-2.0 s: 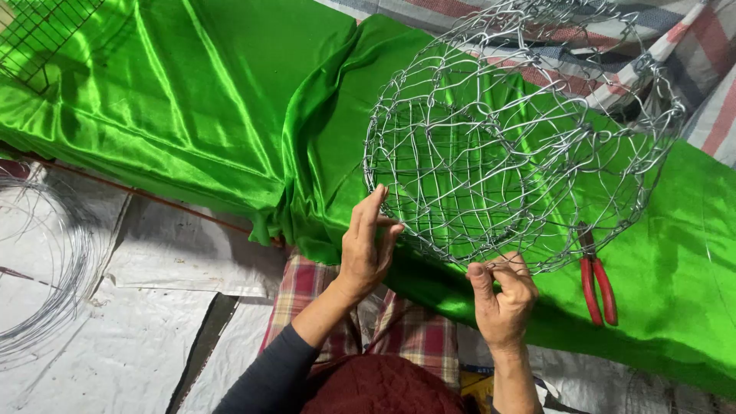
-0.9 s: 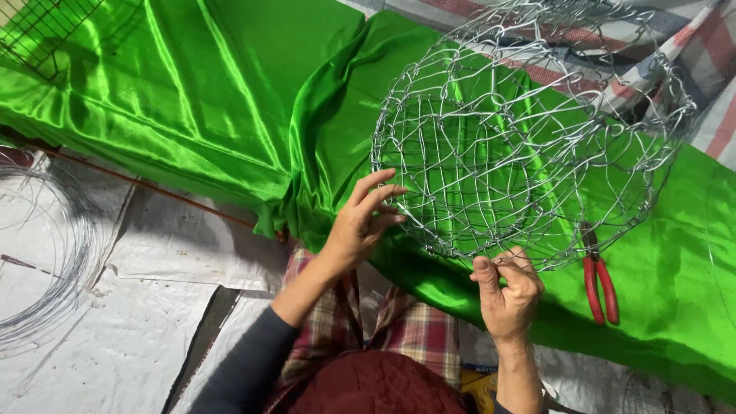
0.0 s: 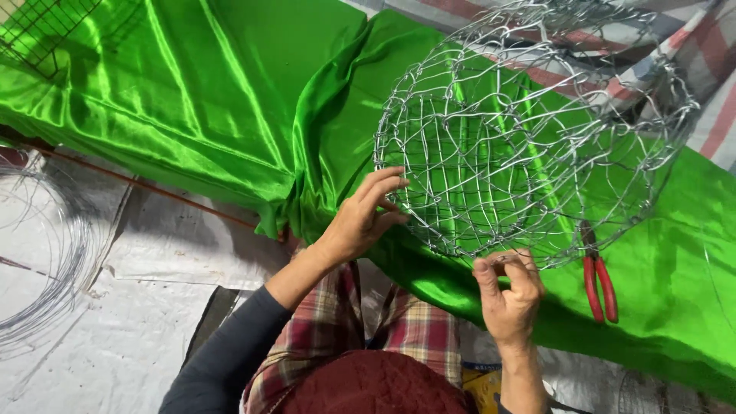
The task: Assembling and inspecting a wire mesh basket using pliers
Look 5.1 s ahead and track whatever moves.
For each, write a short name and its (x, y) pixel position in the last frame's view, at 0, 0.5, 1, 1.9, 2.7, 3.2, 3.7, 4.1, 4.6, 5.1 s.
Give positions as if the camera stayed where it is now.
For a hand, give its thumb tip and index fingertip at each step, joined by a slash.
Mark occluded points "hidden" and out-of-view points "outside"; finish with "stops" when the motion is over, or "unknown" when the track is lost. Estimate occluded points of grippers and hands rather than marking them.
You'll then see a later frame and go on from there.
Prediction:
silver wire mesh basket: (532, 133) (520, 142) (519, 137) (508, 142) (515, 143) (505, 144) (494, 138) (496, 151) (497, 156) (501, 149)
left hand: (403, 216)/(407, 181) (435, 250)/(425, 218) (456, 247)/(440, 222) (482, 307)/(493, 279) (499, 297)/(514, 281) (393, 142)/(386, 116) (377, 45)/(396, 43) (364, 110)/(370, 93) (471, 287)/(458, 255) (480, 289)/(458, 277)
right hand: (474, 260)/(481, 266) (505, 273)/(522, 264) (466, 248)/(481, 255) (549, 273)/(576, 263) (551, 272)/(568, 261) (651, 219)/(601, 180) (578, 288)/(577, 237) (564, 295)/(581, 262) (538, 279)/(527, 260) (536, 286)/(523, 277)

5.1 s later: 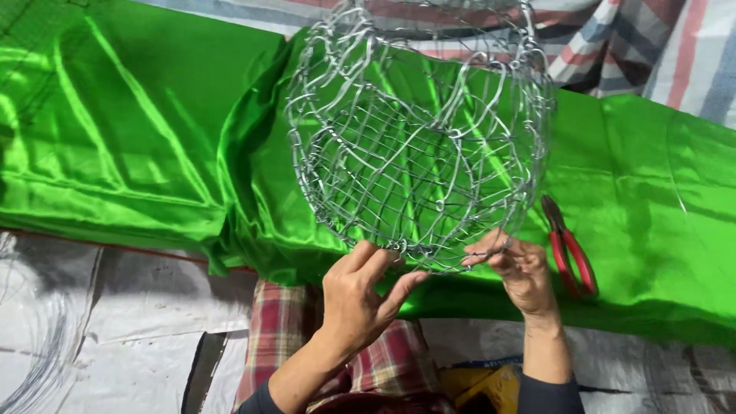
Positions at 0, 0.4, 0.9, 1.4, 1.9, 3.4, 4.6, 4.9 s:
silver wire mesh basket: (419, 133) (422, 135) (426, 132) (423, 122) (421, 115) (423, 121) (416, 121) (411, 123)
left hand: (422, 275)/(399, 266) (428, 275)/(400, 266) (427, 277)/(395, 274) (370, 281)/(355, 251) (292, 138)/(285, 106) (382, 270)/(365, 261) (385, 258)/(373, 253) (384, 262)/(342, 227)
right hand: (490, 262)/(480, 255) (488, 264)/(478, 257) (461, 271)/(474, 250) (499, 267)/(514, 244) (562, 166)/(557, 131) (394, 272)/(413, 276) (409, 277)/(414, 270) (421, 275)/(455, 248)

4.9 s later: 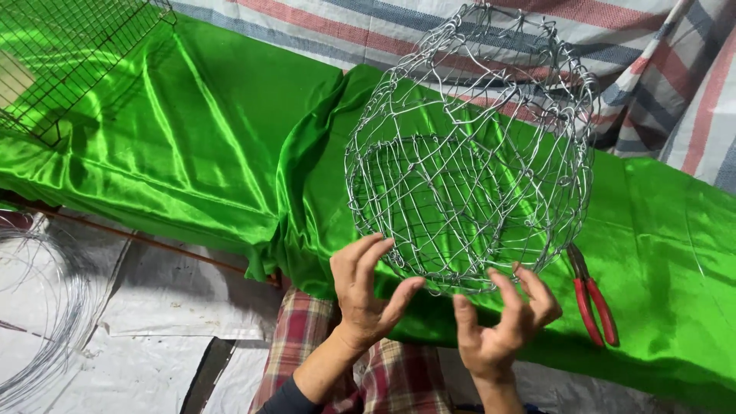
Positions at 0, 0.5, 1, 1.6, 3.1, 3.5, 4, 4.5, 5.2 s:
left hand: (423, 278)/(389, 239) (376, 251)/(359, 221) (372, 200)/(376, 193) (377, 185)/(342, 133) (382, 170)/(365, 114) (378, 161)/(366, 115) (377, 160)/(366, 116) (373, 157)/(363, 117) (372, 165)/(367, 116)
right hand: (459, 294)/(493, 273) (452, 288)/(468, 266) (448, 285)/(466, 264) (444, 289)/(466, 274) (483, 295)/(517, 274) (456, 286)/(511, 251) (445, 271)/(472, 265) (446, 267)/(471, 266) (470, 280)/(485, 264)

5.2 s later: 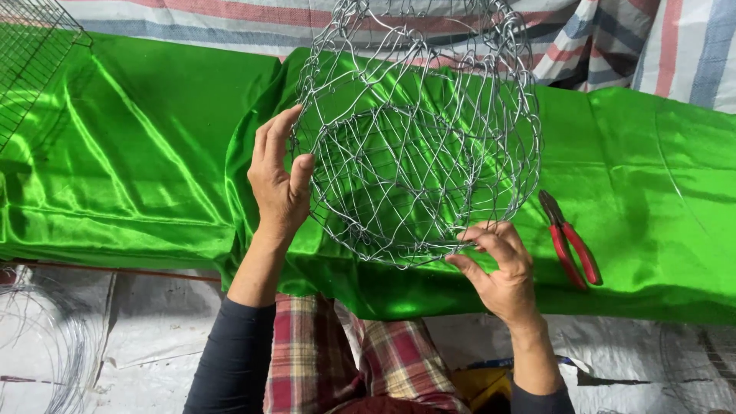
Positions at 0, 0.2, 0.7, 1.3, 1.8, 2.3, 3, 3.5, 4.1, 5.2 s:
silver wire mesh basket: (417, 129) (419, 127) (417, 124) (417, 126) (416, 123) (418, 121) (420, 117) (423, 122) (419, 132) (404, 150)
left hand: (313, 159)/(300, 108) (312, 156)/(299, 107) (321, 175)/(290, 130) (399, 264)/(384, 239) (404, 264)/(379, 257) (407, 264)/(381, 260) (410, 271)/(377, 264) (311, 221)/(301, 198) (295, 123)/(290, 113) (269, 133)/(266, 130)
right hand: (448, 254)/(459, 235) (447, 252)/(460, 236) (449, 253)/(455, 237) (452, 250)/(458, 243) (448, 247)/(455, 239) (399, 264)/(426, 235) (405, 261)/(425, 245) (528, 190)/(571, 159) (521, 191)/(546, 139) (568, 199)/(547, 169)

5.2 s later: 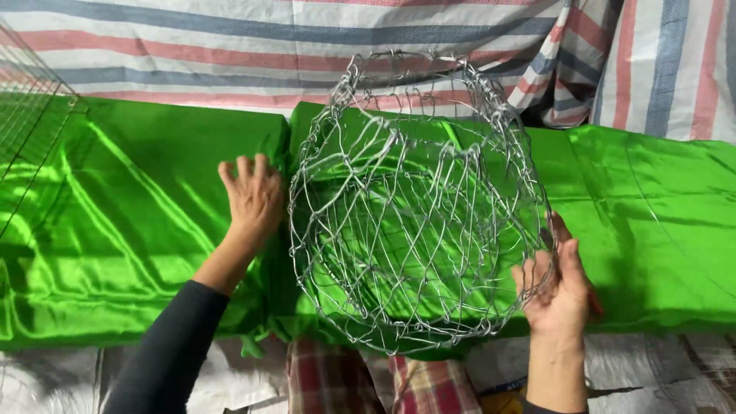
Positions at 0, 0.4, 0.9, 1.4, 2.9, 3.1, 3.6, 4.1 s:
silver wire mesh basket: (419, 202) (417, 204) (423, 178) (422, 180) (428, 184) (430, 184) (428, 183) (431, 174)
left hand: (271, 182)/(268, 179) (291, 214)/(297, 187) (326, 145)/(325, 115) (381, 286)/(351, 271) (447, 317)/(431, 287) (448, 315)/(432, 288) (439, 320)/(419, 278) (316, 212)/(318, 187)
right hand: (575, 245)/(550, 214) (545, 270)/(534, 217) (539, 298)/(539, 230) (499, 295)/(536, 242) (488, 295)/(498, 278) (488, 294)/(500, 281) (489, 291)/(508, 266) (547, 225)/(521, 196)

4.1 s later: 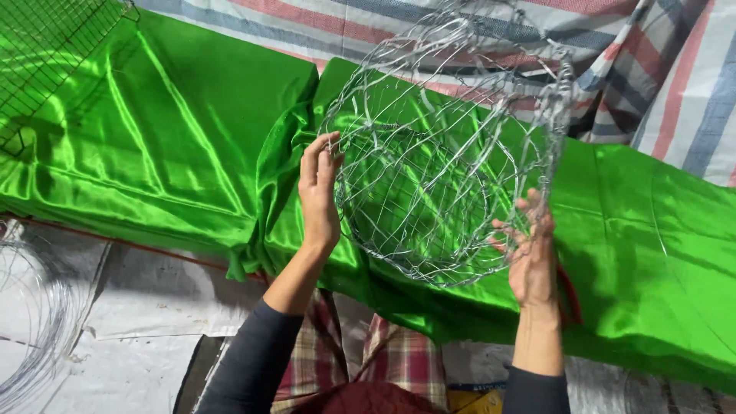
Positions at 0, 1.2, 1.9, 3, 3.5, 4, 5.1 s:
silver wire mesh basket: (446, 147) (451, 163) (445, 160) (452, 158) (457, 158) (465, 136) (462, 150)
left hand: (326, 153)/(334, 133) (413, 286)/(381, 246) (416, 286)/(390, 251) (320, 198)/(339, 188) (331, 208)/(319, 173) (372, 237)/(355, 209) (389, 247)/(372, 232)
right hand: (549, 220)/(532, 192) (469, 285)/(483, 271) (451, 276)/(452, 289) (420, 259)/(459, 229) (464, 237)/(480, 244) (545, 219)/(554, 222) (395, 254)/(421, 263)

